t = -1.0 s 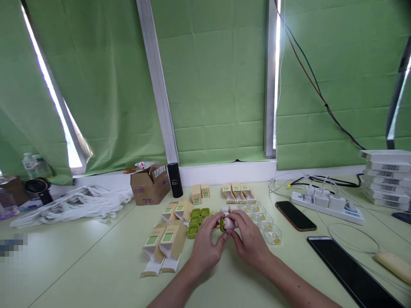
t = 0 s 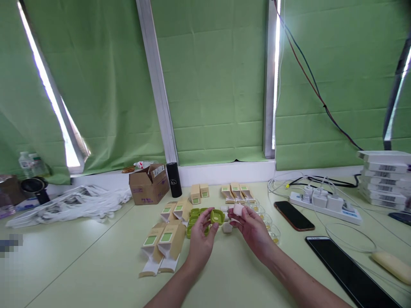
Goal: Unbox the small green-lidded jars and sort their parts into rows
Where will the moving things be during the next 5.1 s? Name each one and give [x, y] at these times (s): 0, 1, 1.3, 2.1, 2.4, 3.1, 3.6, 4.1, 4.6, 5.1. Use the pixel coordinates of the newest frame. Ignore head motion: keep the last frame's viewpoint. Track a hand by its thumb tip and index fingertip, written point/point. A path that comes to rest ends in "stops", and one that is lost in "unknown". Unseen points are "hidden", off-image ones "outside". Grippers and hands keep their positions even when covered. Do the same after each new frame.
green square jar lid: [217, 217] [212, 215] [213, 215] [214, 215] [213, 215] [219, 218] [227, 224] [228, 225] stops
white rounded jar insert: [238, 210] [237, 227] [236, 229] hidden hidden hidden [238, 229] stops
small yellow ring tab: [216, 218] [212, 216] [213, 216] [213, 216] [212, 216] [222, 221] [230, 225] [222, 224] [221, 224] [221, 227]
left hand: [219, 221]/[213, 209] [214, 219]/[208, 208] [215, 219]/[208, 208] [215, 219]/[209, 208] [214, 219]/[208, 208] [221, 224]/[214, 216] [224, 225]/[227, 224] [222, 226]/[224, 219] [222, 225]/[224, 223] [221, 225]/[222, 228]
right hand: [243, 208]/[236, 208] [248, 231]/[237, 226] [248, 233]/[238, 230] [235, 239]/[226, 225] [236, 236]/[226, 220] [229, 233]/[224, 214] [228, 231]/[228, 217] [229, 232]/[227, 219] [229, 234]/[227, 218] [230, 236]/[225, 220]

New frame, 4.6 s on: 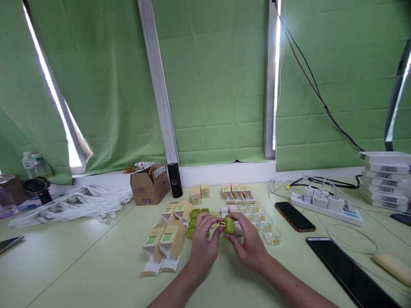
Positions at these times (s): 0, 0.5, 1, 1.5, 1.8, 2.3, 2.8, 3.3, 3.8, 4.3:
green square jar lid: [229, 226] [229, 228] [229, 228] [228, 226] [227, 224] [224, 225] [228, 229] [228, 226] [222, 222] [205, 211]
left hand: [222, 225]/[224, 223] [221, 226]/[223, 228] [222, 227]/[224, 228] [226, 227]/[223, 216] [225, 230]/[225, 215] [224, 233]/[225, 218] [226, 235]/[229, 222] [225, 232]/[226, 218] [219, 227]/[219, 214] [206, 216]/[201, 205]
right hand: [230, 234]/[227, 218] [230, 236]/[226, 220] [230, 236]/[225, 220] [230, 235]/[220, 217] [234, 231]/[226, 217] [234, 230]/[223, 222] [236, 225]/[230, 230] [236, 226]/[231, 234] [234, 229]/[230, 237] [230, 234]/[226, 240]

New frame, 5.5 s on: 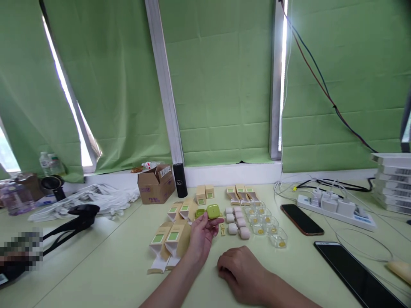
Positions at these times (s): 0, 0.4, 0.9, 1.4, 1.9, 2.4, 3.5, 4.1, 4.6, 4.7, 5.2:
green square jar lid: [213, 211] [205, 200] [211, 238] [210, 244] [210, 245] [211, 243] [211, 243] [211, 243] [211, 243] [211, 243] hidden
cream carton with green label: [209, 192] [209, 192] [209, 192] [209, 192] [209, 192] [209, 192] hidden [214, 193] [221, 196] [222, 210] [238, 253]
left hand: [211, 212]/[209, 219] [205, 204]/[205, 212] [206, 242]/[207, 253] [205, 246]/[205, 258] [206, 248]/[207, 257] [198, 222]/[202, 225] unknown
right hand: [225, 276]/[224, 279] [225, 276]/[223, 277] [227, 275]/[223, 277] [227, 276]/[223, 277] [227, 276]/[223, 278] [226, 276]/[223, 278] [222, 281]/[221, 277] [223, 282]/[219, 270] [237, 244]/[233, 244] [244, 227]/[241, 229] [249, 256]/[249, 245]

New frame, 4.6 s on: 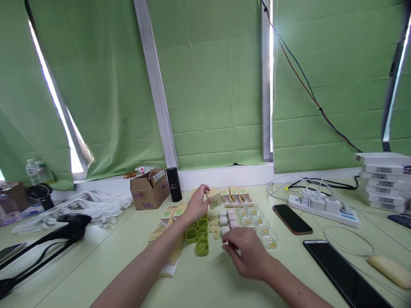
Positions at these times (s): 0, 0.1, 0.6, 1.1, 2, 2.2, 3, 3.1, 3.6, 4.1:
cream carton with green label: [214, 200] [215, 214] [229, 257] [230, 256] [226, 231] [225, 235] [222, 241] stops
left hand: [209, 199]/[210, 192] [210, 209]/[211, 202] [220, 266]/[226, 247] [213, 264]/[219, 236] [224, 243]/[223, 226] [222, 242]/[227, 232] [225, 251]/[231, 246] [226, 252]/[231, 246] [224, 249]/[230, 242] [224, 249]/[230, 240]
right hand: [228, 248]/[225, 248] [235, 230]/[232, 233] [240, 259]/[240, 248] [248, 242]/[245, 237] [246, 239]/[241, 231] [245, 241]/[241, 226] [240, 253]/[234, 233] [240, 253]/[233, 235] [239, 251]/[234, 237] [240, 249]/[233, 231]

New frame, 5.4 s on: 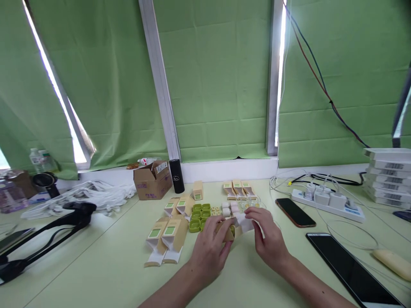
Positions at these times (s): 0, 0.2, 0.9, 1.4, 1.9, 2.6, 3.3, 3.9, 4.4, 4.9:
cream carton with green label: [227, 228] [227, 228] [226, 228] [223, 225] [222, 218] [212, 211] [218, 215] [224, 199] [224, 203] [223, 206]
clear jar with green lid: [232, 231] [232, 230] [235, 226] [237, 224] [245, 220] [235, 248] stops
left hand: [226, 239]/[232, 221] [226, 239]/[231, 217] [228, 239]/[238, 223] [225, 233]/[231, 216] [218, 226]/[221, 208] [206, 209]/[205, 203] [212, 211]/[214, 206] [214, 203]/[215, 194] [222, 215]/[219, 202] [222, 218]/[218, 203]
right hand: [255, 224]/[246, 218] [253, 229]/[240, 222] [240, 229]/[238, 233] [244, 220]/[245, 226] [252, 212]/[252, 217] [238, 239]/[236, 241] [233, 223]/[231, 216] [230, 199]/[225, 204] [228, 205]/[226, 207] [226, 211]/[226, 208]

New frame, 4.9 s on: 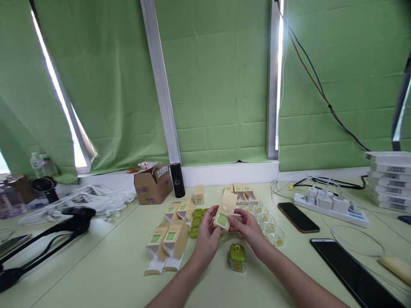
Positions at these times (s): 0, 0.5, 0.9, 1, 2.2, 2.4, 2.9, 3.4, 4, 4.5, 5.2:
cream carton with green label: [225, 210] [226, 210] [228, 207] [229, 206] [225, 208] [225, 209] [215, 203] [213, 206] [211, 187] [218, 193] hidden
left hand: [225, 223]/[220, 208] [221, 230]/[219, 208] [221, 220]/[219, 211] [219, 220]/[220, 211] [211, 215]/[217, 211] [208, 212]/[216, 212] [211, 213]/[210, 212] [199, 212]/[207, 206] [212, 188]/[208, 188] [220, 193]/[216, 191] unknown
right hand: [228, 217]/[228, 213] [230, 213]/[228, 214] [232, 211]/[231, 213] [233, 210]/[232, 213] [232, 211]/[231, 212] [233, 210]/[231, 211] [235, 209]/[234, 210] [238, 210]/[239, 207] [241, 226]/[239, 223] [239, 228]/[237, 224] [239, 230]/[235, 226]

